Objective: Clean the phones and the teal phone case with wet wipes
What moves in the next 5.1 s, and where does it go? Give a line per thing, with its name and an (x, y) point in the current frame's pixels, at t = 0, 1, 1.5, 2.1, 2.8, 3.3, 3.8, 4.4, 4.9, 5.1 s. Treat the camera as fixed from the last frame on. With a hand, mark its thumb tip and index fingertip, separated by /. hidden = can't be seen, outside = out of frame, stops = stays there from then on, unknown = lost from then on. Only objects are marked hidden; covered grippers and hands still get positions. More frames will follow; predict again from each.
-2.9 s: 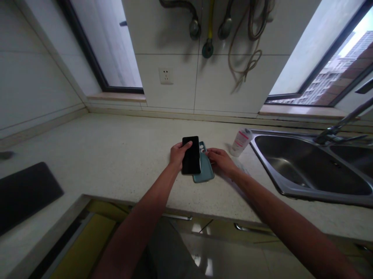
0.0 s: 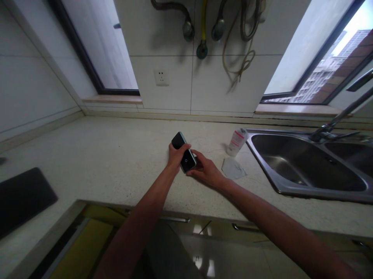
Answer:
smartphone with black screen and white back: (184, 152) (183, 159) (183, 160) (182, 160) (183, 160) (182, 159) (185, 154) (190, 157) stops
teal phone case: (185, 152) hidden hidden hidden hidden hidden (186, 155) (191, 157) stops
light grey wipe: (233, 168) (233, 168) (233, 168) (233, 168) (233, 168) (222, 173) hidden hidden hidden hidden
left hand: (189, 144)/(180, 142) (189, 157)/(174, 143) (188, 157)/(175, 143) (188, 158)/(173, 145) (188, 158)/(175, 146) (188, 161)/(174, 153) (193, 154)/(170, 142) (193, 150)/(185, 142) (187, 144)/(186, 140) (186, 143)/(186, 142)
right hand: (188, 174)/(189, 151) (196, 168)/(191, 167) (197, 171)/(192, 169) (197, 171)/(192, 169) (198, 171)/(193, 169) (219, 170)/(213, 166) (192, 172)/(191, 167) (195, 175)/(193, 167) unknown

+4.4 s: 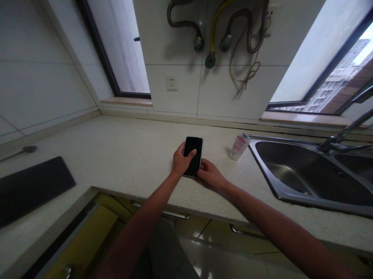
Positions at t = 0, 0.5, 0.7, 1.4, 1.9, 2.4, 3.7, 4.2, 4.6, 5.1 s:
smartphone with black screen and white back: (192, 157) (192, 157) (190, 157) (193, 151) (188, 152) (189, 154) (177, 155) (176, 157) stops
teal phone case: (194, 157) (193, 157) (193, 157) (197, 149) (187, 149) (205, 144) (196, 159) (193, 166) (193, 162) (193, 162)
left hand: (196, 150)/(189, 143) (191, 144)/(190, 141) (189, 143)/(190, 143) (204, 159)/(194, 147) (199, 161)/(194, 148) (192, 164)/(197, 148) (184, 159)/(170, 152) (183, 158)/(171, 153) (187, 155)/(182, 152) (210, 175)/(205, 166)

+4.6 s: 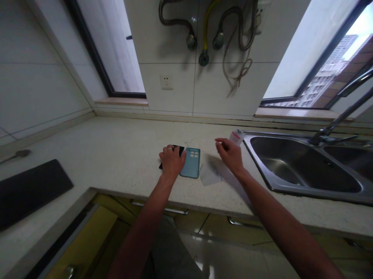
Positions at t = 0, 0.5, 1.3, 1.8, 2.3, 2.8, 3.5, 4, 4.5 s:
clear bottle with pink label: (235, 139) (236, 139) (221, 141) (218, 148) (232, 143) (234, 144) (220, 144) (222, 147) (235, 139)
light grey wipe: (210, 174) (210, 174) (210, 174) (210, 174) (210, 174) (214, 157) (205, 155) (200, 154) (197, 154)
left hand: (184, 152)/(179, 150) (207, 170)/(202, 163) (213, 141)/(207, 142) (210, 148)/(212, 149) (213, 151)/(210, 146) (212, 152)/(208, 156) unknown
right hand: (219, 144)/(216, 142) (227, 141)/(232, 141) (223, 139)/(221, 138) (228, 139)/(224, 143) (243, 139)/(239, 140) (248, 138)/(242, 139) (212, 151)/(218, 141) (209, 155)/(213, 142) (231, 138)/(235, 133)

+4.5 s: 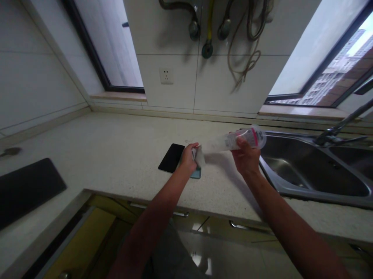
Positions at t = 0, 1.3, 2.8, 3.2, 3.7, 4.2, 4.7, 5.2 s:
teal phone case: (195, 170) (195, 170) (195, 170) (198, 169) (199, 168) (201, 172) (203, 177) (204, 178)
clear bottle with pink label: (242, 140) (233, 142) (242, 145) stops
light grey wipe: (200, 156) (199, 163) (212, 155) (209, 158) (208, 158) (209, 151) (197, 153) (202, 154)
left hand: (199, 145)/(198, 146) (198, 142)/(203, 146) (190, 152)/(190, 151) (190, 154)/(190, 153) (198, 147)/(200, 153) (200, 143)/(207, 148) (193, 142)/(204, 146) (195, 141)/(209, 147)
right hand: (237, 139)/(242, 134) (223, 144)/(229, 140) (214, 149)/(215, 152) (211, 151)/(212, 153) (207, 156)/(207, 153) (219, 145)/(212, 144) (203, 162)/(198, 149) (198, 169)/(192, 160)

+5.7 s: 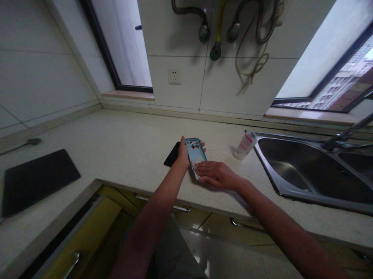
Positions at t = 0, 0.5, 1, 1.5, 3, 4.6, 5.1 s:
teal phone case: (197, 157) (198, 158) (207, 170) (201, 157) (208, 168) (205, 166) (209, 172)
light grey wipe: (198, 171) (202, 156) (207, 148) (198, 163) (207, 150) (213, 156) (214, 160)
left hand: (183, 137)/(197, 138) (188, 140)/(203, 142) (199, 142)/(211, 144) (189, 139)/(203, 140) (200, 141)/(210, 147) (196, 142)/(204, 146) (207, 146)/(207, 150)
right hand: (201, 180)/(194, 177) (201, 169)/(199, 158) (200, 165)/(200, 147) (198, 177)/(191, 164) (209, 160)/(200, 154) (218, 148)/(217, 148) (215, 153)/(215, 149)

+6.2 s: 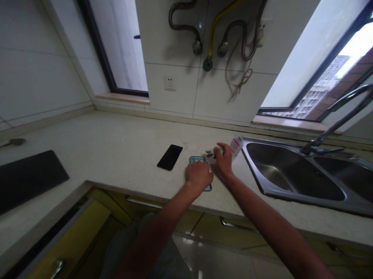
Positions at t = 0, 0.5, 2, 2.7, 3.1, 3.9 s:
teal phone case: (199, 170) (194, 160) (192, 155) (198, 168) (193, 160) (189, 156)
light grey wipe: (213, 153) (216, 150) (185, 169) (199, 145) (191, 154) (191, 166)
left hand: (211, 173)/(206, 168) (192, 150)/(195, 151) (183, 142)/(195, 143) (194, 148)/(202, 147) (183, 145)/(194, 144) (177, 144)/(190, 142)
right hand: (217, 147)/(218, 145) (220, 145)/(222, 142) (196, 171)/(192, 173) (202, 155)/(200, 145) (196, 163)/(191, 157) (196, 171)/(192, 169)

